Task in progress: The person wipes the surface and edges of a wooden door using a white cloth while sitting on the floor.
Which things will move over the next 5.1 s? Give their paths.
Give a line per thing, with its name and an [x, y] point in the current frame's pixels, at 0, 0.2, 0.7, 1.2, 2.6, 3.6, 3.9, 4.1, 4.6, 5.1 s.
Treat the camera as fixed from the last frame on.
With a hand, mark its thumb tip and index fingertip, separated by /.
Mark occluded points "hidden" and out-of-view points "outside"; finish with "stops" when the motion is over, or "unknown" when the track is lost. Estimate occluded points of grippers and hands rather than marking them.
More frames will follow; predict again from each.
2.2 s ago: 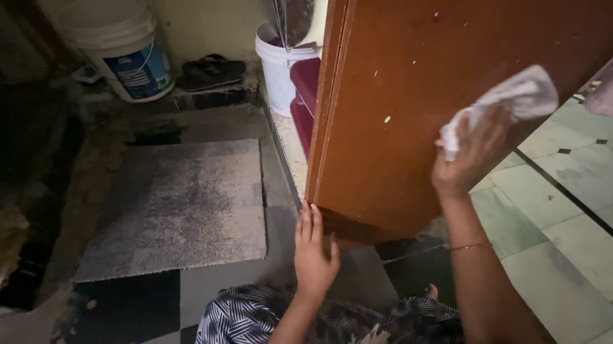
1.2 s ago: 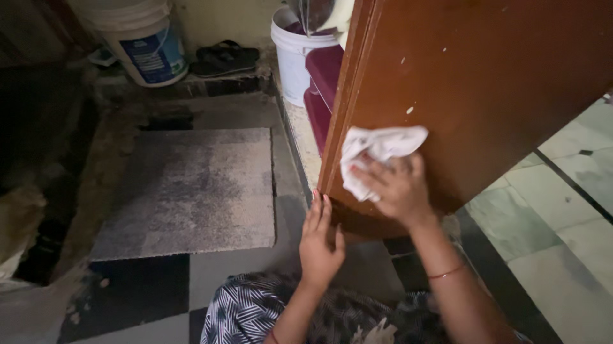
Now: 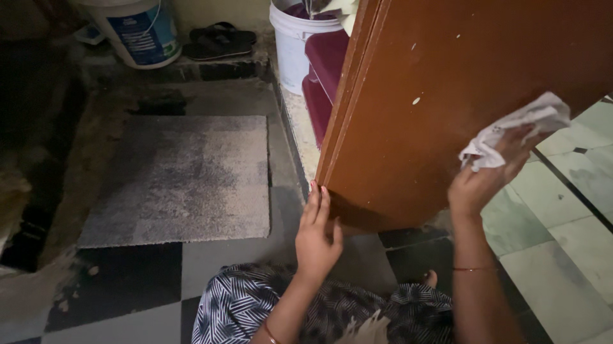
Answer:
white cloth: [513, 127] [527, 147] [517, 154] [361, 167] [346, 209] [370, 231] [409, 175] [378, 201] [356, 228] [499, 182]
brown wooden door with paint specks: [450, 100] [451, 99] [447, 102] [441, 107] [433, 128] stops
left hand: [334, 221]/[323, 186] [335, 221]/[323, 186] [335, 221]/[324, 186] [336, 225]/[325, 189] [322, 211]/[314, 187] [323, 254]/[309, 225] [332, 274]/[328, 275] [332, 276]/[330, 277] [333, 276]/[329, 276] [327, 269]/[323, 269]
right hand: [475, 148]/[517, 128] [500, 157]/[537, 142] [477, 173]/[521, 147] [332, 191]/[334, 166] [341, 236]/[323, 216] [384, 231]/[379, 210] [395, 215]/[391, 184] [363, 226]/[360, 200] [344, 258]/[344, 237] [498, 200]/[504, 188]

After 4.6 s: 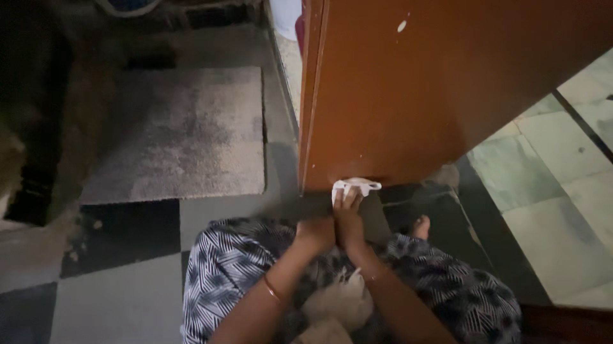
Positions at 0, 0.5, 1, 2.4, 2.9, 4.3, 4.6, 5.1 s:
white cloth: [354, 187] [503, 133] [403, 151] [334, 186] [341, 162] [403, 149] [328, 177] [450, 150]
brown wooden door with paint specks: [421, 78] [421, 78] [421, 78] [423, 87] stops
left hand: [330, 235]/[326, 234] [323, 228]/[320, 227] [324, 223]/[321, 226] [334, 207]/[313, 181] [337, 219]/[323, 191] [336, 220]/[320, 186] [335, 220]/[323, 205] [336, 221]/[324, 189]
right hand: [342, 217]/[342, 197] [501, 153]/[509, 140] [392, 164]/[392, 153] [343, 185]/[339, 173] [357, 165]/[354, 150] [392, 163]/[406, 149] [332, 187]/[327, 180] [440, 161]/[456, 150]

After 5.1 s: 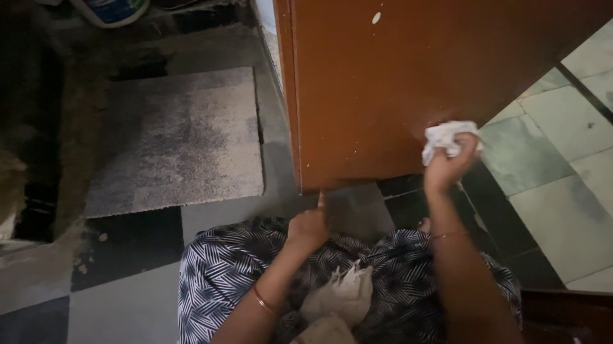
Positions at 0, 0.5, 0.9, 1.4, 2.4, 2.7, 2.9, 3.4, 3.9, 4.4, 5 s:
white cloth: [448, 138] [410, 164] [355, 168] [358, 158] [393, 166] [456, 116] [417, 133] [397, 170] [488, 146] [456, 153] [426, 166]
left hand: [333, 219]/[318, 186] [333, 219]/[321, 195] [330, 219]/[322, 219] [333, 222]/[323, 221] [335, 226]/[324, 224] [337, 230]/[326, 232] [337, 231]/[326, 231] [337, 232]/[328, 226] [337, 234]/[325, 229] [316, 189]/[281, 166] [318, 179]/[285, 150]
right hand: [439, 149]/[454, 137] [404, 166]/[417, 159] [358, 170]/[358, 166] [352, 170]/[351, 165] [403, 174]/[399, 159] [444, 130]/[486, 113] [402, 138]/[432, 129] [397, 166]/[407, 164] [483, 160]/[504, 150] [447, 153]/[448, 157] [426, 165]/[437, 157]

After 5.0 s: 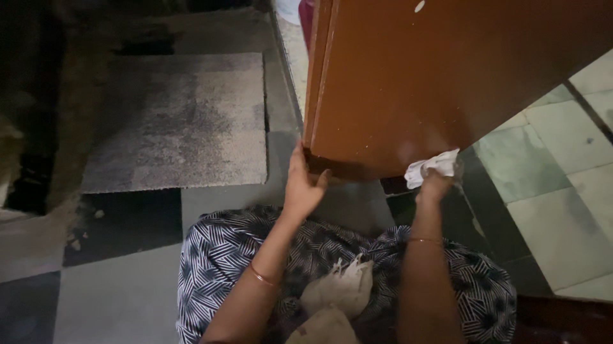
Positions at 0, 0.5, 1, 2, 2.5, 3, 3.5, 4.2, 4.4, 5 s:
white cloth: [431, 167] [499, 119] outside [340, 200] [361, 174] [386, 96] [334, 194] [372, 216] [377, 224] [374, 215]
brown wooden door with paint specks: [431, 76] [449, 43] [407, 115] [488, 35] [476, 55] [559, 17] [533, 87] [482, 102] [515, 101] [572, 135]
left hand: [327, 170]/[297, 138] [327, 184]/[316, 168] [338, 201]/[327, 177] [318, 199]/[316, 184] [317, 192]/[318, 180] [335, 213]/[338, 204] [329, 190]/[340, 167] [363, 206]/[374, 189] [366, 218]/[384, 195] [418, 238]/[433, 229]
right hand: [431, 166]/[442, 159] [488, 136]/[532, 112] [417, 8]/outside [331, 220]/[327, 212] [390, 200]/[370, 175] [346, 107]/[312, 79] [323, 227]/[302, 188] [583, 269]/[612, 269] [529, 278]/[552, 262] outside

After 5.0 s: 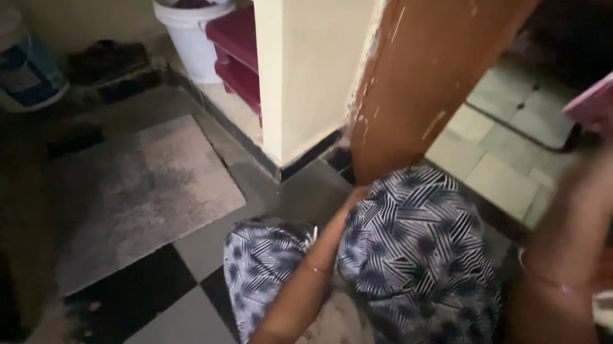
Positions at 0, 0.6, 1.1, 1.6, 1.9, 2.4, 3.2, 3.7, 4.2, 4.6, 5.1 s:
white cloth: [340, 193] [334, 195] [324, 181] [362, 143] outside outside [533, 42] [394, 29] [529, 76] [455, 89] [374, 52]
brown wooden door with paint specks: [426, 76] [430, 85] [450, 72] [490, 23] [517, 13] [523, 7] [502, 22] [515, 35] [488, 36] [503, 34] [504, 41]
left hand: [378, 193]/[383, 183] [321, 196]/[320, 182] [322, 188]/[289, 177] [349, 140]/[354, 131] [380, 2]/outside outside [497, 80]/[536, 59] [393, 61]/[392, 21] [508, 113]/[544, 93] [434, 120]/[464, 98] [379, 78]/[372, 50]
right hand: [512, 84]/[593, 43] [579, 67]/outside [554, 45]/[590, 25] [578, 18]/[586, 17] [585, 13]/[597, 17] [578, 21]/[582, 25] outside/[595, 57] outside/[607, 49] outside/[590, 55] outside/[608, 42] outside

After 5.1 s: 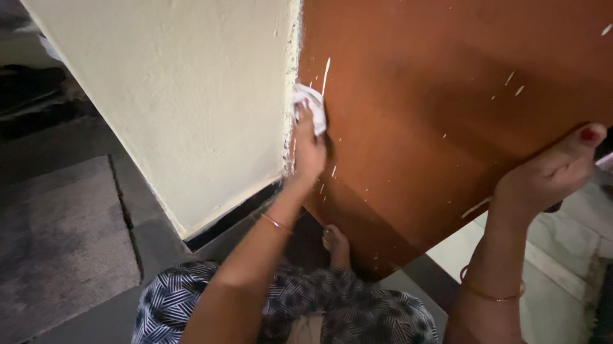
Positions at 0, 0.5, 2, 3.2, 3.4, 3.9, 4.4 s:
white cloth: [310, 105] [451, 227] [314, 187] [356, 230] [378, 172] [373, 213] [362, 258]
brown wooden door with paint specks: [436, 115] [435, 110] [435, 116] [434, 130] [431, 126] [421, 139] [424, 141]
left hand: [317, 132]/[308, 103] [431, 257]/[455, 256] [319, 186]/[317, 183] [342, 213]/[342, 217] [366, 169]/[357, 152] [381, 238]/[374, 205] [365, 265]/[355, 250]
right hand: [579, 152]/[553, 122] [580, 149]/[551, 134] [577, 170]/[547, 162] [582, 176]/[554, 165] [577, 173]/[545, 161] [567, 163]/[553, 121] [589, 148]/[573, 119]

